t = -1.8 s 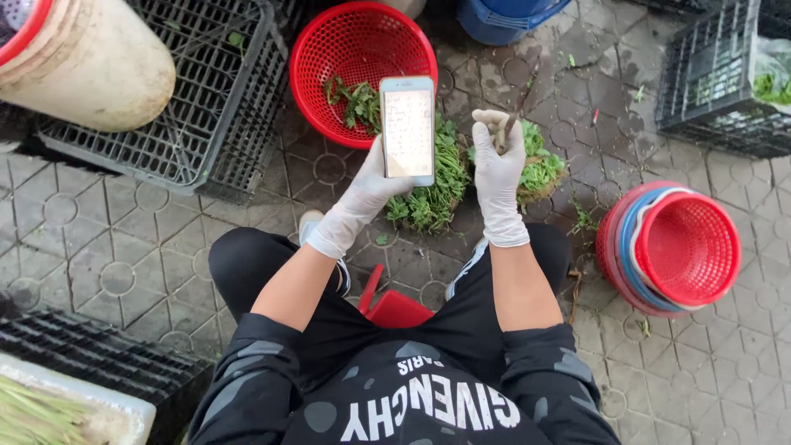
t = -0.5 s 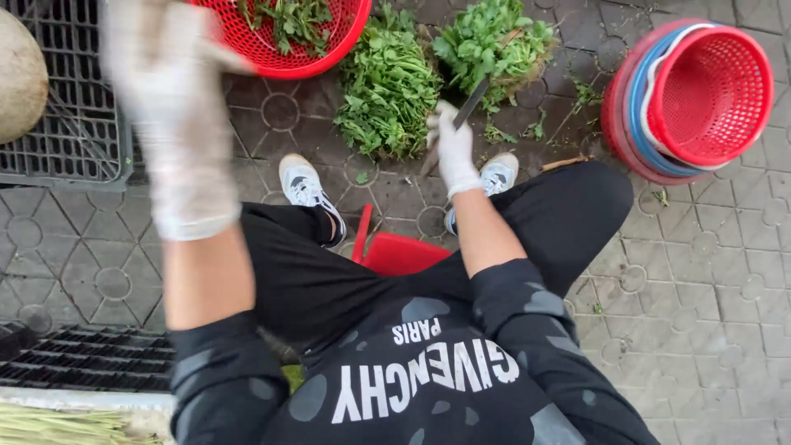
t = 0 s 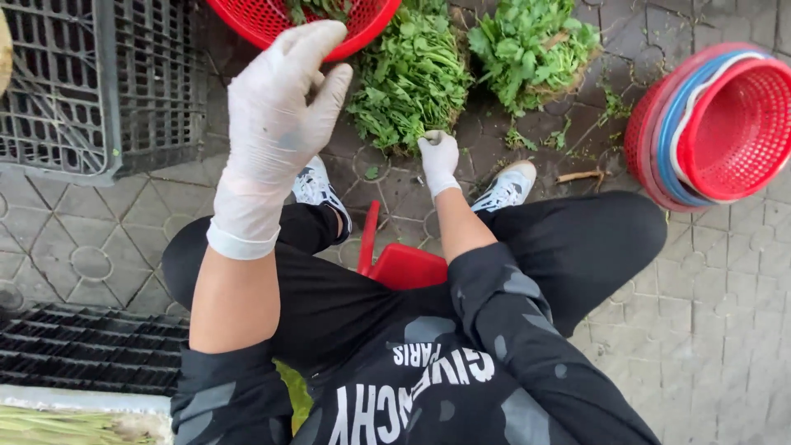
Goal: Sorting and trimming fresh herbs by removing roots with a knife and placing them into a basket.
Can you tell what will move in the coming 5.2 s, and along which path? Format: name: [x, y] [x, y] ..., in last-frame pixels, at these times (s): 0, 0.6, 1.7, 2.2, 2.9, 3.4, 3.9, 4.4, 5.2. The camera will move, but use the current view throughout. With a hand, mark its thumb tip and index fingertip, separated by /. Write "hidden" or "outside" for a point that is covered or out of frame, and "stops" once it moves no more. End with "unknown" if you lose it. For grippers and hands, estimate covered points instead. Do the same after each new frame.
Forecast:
small knife: [485, 132] [484, 129] [482, 124] [469, 189] [475, 166] [478, 157] [481, 148] [484, 140] [447, 153]
leafy herb sprig: hidden hidden [429, 109] [443, 143] [449, 146] hidden hidden hidden hidden
leafy herb sprig: hidden hidden hidden hidden hidden hidden [398, 157] [426, 148] [435, 133]
left hand: [339, 71]/[340, 33] [423, 125]/[429, 91] [420, 104]/[422, 74] [445, 133]/[454, 114] [442, 144]/[451, 130] [303, 14]/outside [374, 80]/[384, 35] [425, 136]/[432, 124] [432, 117]/[426, 118]
right hand: [421, 140]/[423, 137] [448, 131]/[451, 126] [469, 135]/[447, 127] [462, 143]/[463, 106] [496, 128]/[495, 96] [421, 172]/[417, 170] [402, 162]/[398, 163] [484, 118]/[446, 126] [454, 128]/[453, 101]

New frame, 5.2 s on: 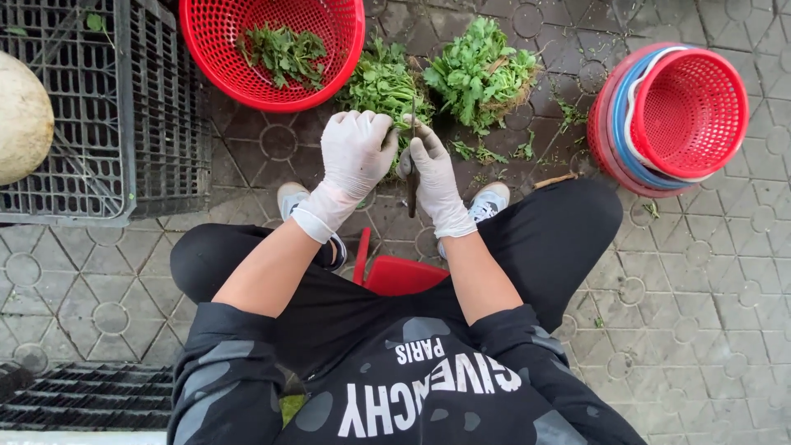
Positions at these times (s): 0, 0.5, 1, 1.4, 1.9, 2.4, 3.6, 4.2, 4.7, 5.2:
small knife: [413, 161] [444, 158] [432, 157] [425, 157] [436, 152] [442, 146] hidden hidden [431, 156] [436, 155]
leafy herb sprig: [398, 143] [379, 103] hidden hidden hidden hidden hidden hidden hidden hidden
left hand: [392, 130]/[385, 129] [359, 97]/[349, 108] [311, 79]/[286, 43] [299, 80]/[277, 46] [375, 99]/[372, 93] [401, 131]/[399, 124] [263, 46]/outside [346, 84]/[341, 68] [390, 134]/[384, 136] [409, 148]/[395, 127]
right hand: [414, 137]/[411, 117] [469, 119]/[455, 110] [387, 193]/[385, 187] [413, 156]/[417, 161] [415, 138]/[417, 133] [442, 114]/[419, 110] [427, 166]/[430, 160] [421, 146]/[419, 147] [413, 136]/[411, 130] [428, 126]/[427, 124]

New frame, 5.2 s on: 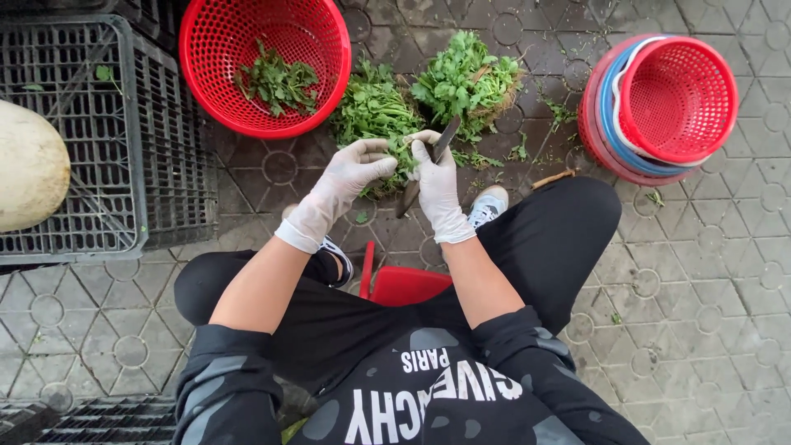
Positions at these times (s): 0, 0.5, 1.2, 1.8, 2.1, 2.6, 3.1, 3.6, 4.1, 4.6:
small knife: [428, 166] [409, 187] [391, 157] [430, 184] [437, 174] [452, 154] [470, 129] [427, 135] [434, 157] [430, 158]
leafy herb sprig: [398, 153] [382, 150] [381, 146] [325, 98] hidden hidden hidden hidden hidden hidden
leafy herb sprig: hidden hidden hidden hidden hidden hidden [412, 114] [393, 104] [399, 127] [403, 135]
left hand: [400, 161]/[386, 143] [380, 142]/[375, 140] [383, 149]/[378, 147] [340, 108]/[331, 101] [272, 64]/[234, 48] [325, 87]/[316, 64] [398, 104]/[395, 89] [391, 113]/[386, 93] [389, 121]/[391, 115] [395, 132]/[396, 132]
right hand: [417, 139]/[416, 138] [420, 138]/[396, 129] [383, 153]/[386, 137] [473, 147]/[457, 149] [454, 176]/[450, 176] [457, 175]/[457, 169] [446, 122]/[440, 129] [405, 122]/[390, 113] [439, 119]/[420, 105] [432, 130]/[423, 120]

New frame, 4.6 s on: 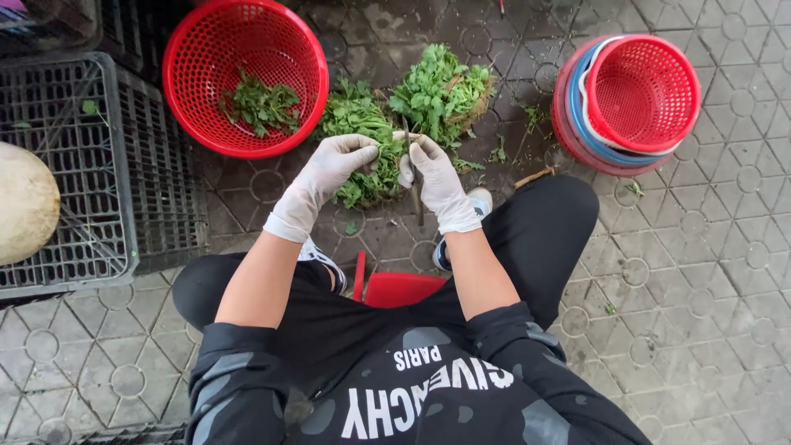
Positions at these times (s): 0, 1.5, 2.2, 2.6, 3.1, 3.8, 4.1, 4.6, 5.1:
small knife: [413, 171] [407, 209] [399, 204] [394, 201] [404, 196] [394, 186] [386, 190] [394, 180] [401, 195]
leafy herb sprig: hidden hidden hidden hidden hidden [370, 148] [362, 151] [348, 137] hidden
left hand: [377, 149]/[378, 148] [344, 176]/[325, 188] [364, 219]/[348, 220] [325, 145]/[314, 125] [350, 172]/[346, 166] [375, 153]/[374, 150] [374, 156]/[376, 155] [353, 141]/[357, 143] unknown
right hand: [412, 144]/[403, 135] [401, 184]/[405, 198] [419, 156]/[433, 152] [381, 209]/[388, 210] [377, 187]/[381, 186] [392, 143]/[378, 140] [383, 153]/[378, 145] [403, 136]/[393, 135] [391, 182]/[391, 179]

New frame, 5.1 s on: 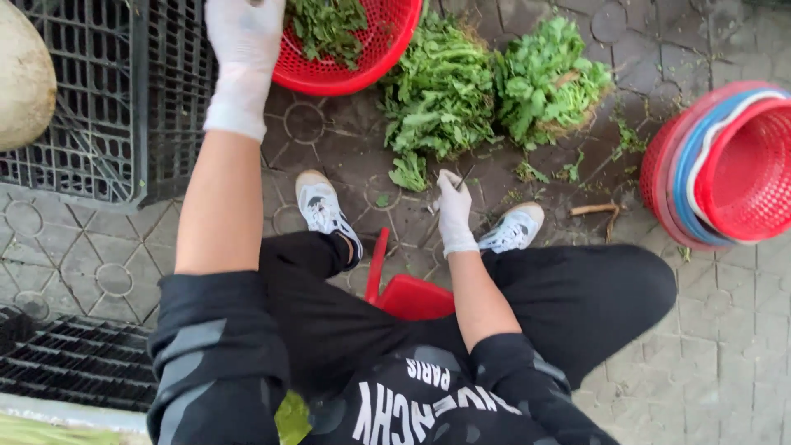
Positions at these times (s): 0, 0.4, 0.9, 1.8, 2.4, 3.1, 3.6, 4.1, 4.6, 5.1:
small knife: [447, 194] [444, 200] [439, 206] hidden hidden [475, 236] [465, 238] [455, 227] [471, 217] [483, 209]
broad-leaved herb sprig: [409, 172] [409, 172] [409, 172] [409, 172] [410, 174] [436, 175] [431, 191] [428, 193] [433, 197] [382, 108]
right hand: [442, 177]/[442, 172] [433, 184]/[432, 180] [430, 179]/[428, 175] [455, 185]/[456, 178] [420, 186]/[425, 187] [500, 195]/[479, 166] [463, 189]/[461, 157] [463, 182]/[460, 162] [445, 178]/[463, 164] [510, 175]/[522, 172]

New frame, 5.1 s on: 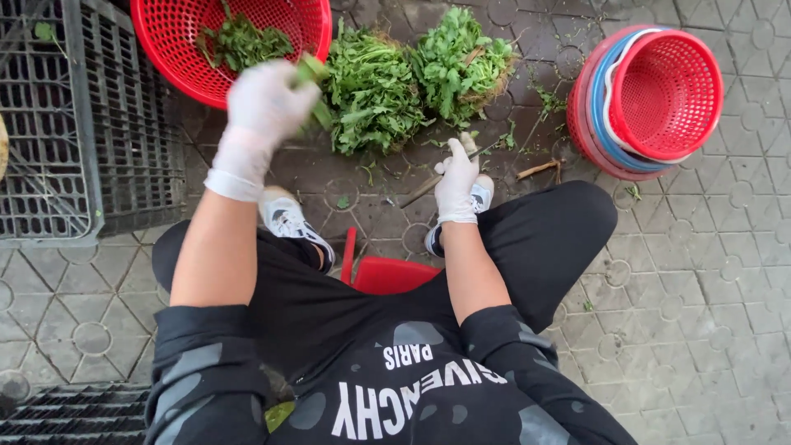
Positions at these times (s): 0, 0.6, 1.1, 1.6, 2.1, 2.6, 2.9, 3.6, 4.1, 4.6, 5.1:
small knife: [439, 179] [419, 125] [433, 117] [465, 136] [453, 148] [442, 157] [437, 162] [420, 183] [421, 179] [417, 181] [446, 141]
leafy herb sprig: hidden hidden hidden hidden hidden hidden [424, 119] [395, 124] [402, 121] [405, 127] [402, 127]
left hand: [312, 88]/[313, 104] [322, 110]/[296, 70] [343, 108]/[338, 81] [367, 114]/[364, 99] [342, 122]/[333, 93] [331, 121]/[322, 90] [376, 116]/[372, 108] [389, 113]/[384, 107] [401, 131]/[399, 125] [402, 127]/[405, 118] [397, 118]/[395, 120]
right hand: [453, 141]/[464, 138] [407, 116]/[410, 115] [413, 111]/[412, 110] [436, 141]/[436, 134] [420, 144]/[424, 144] [425, 134]/[430, 132] [427, 127]/[430, 125] [441, 127]/[417, 107] [413, 128]/[414, 108] [460, 127]/[448, 137] [418, 119]/[424, 108]

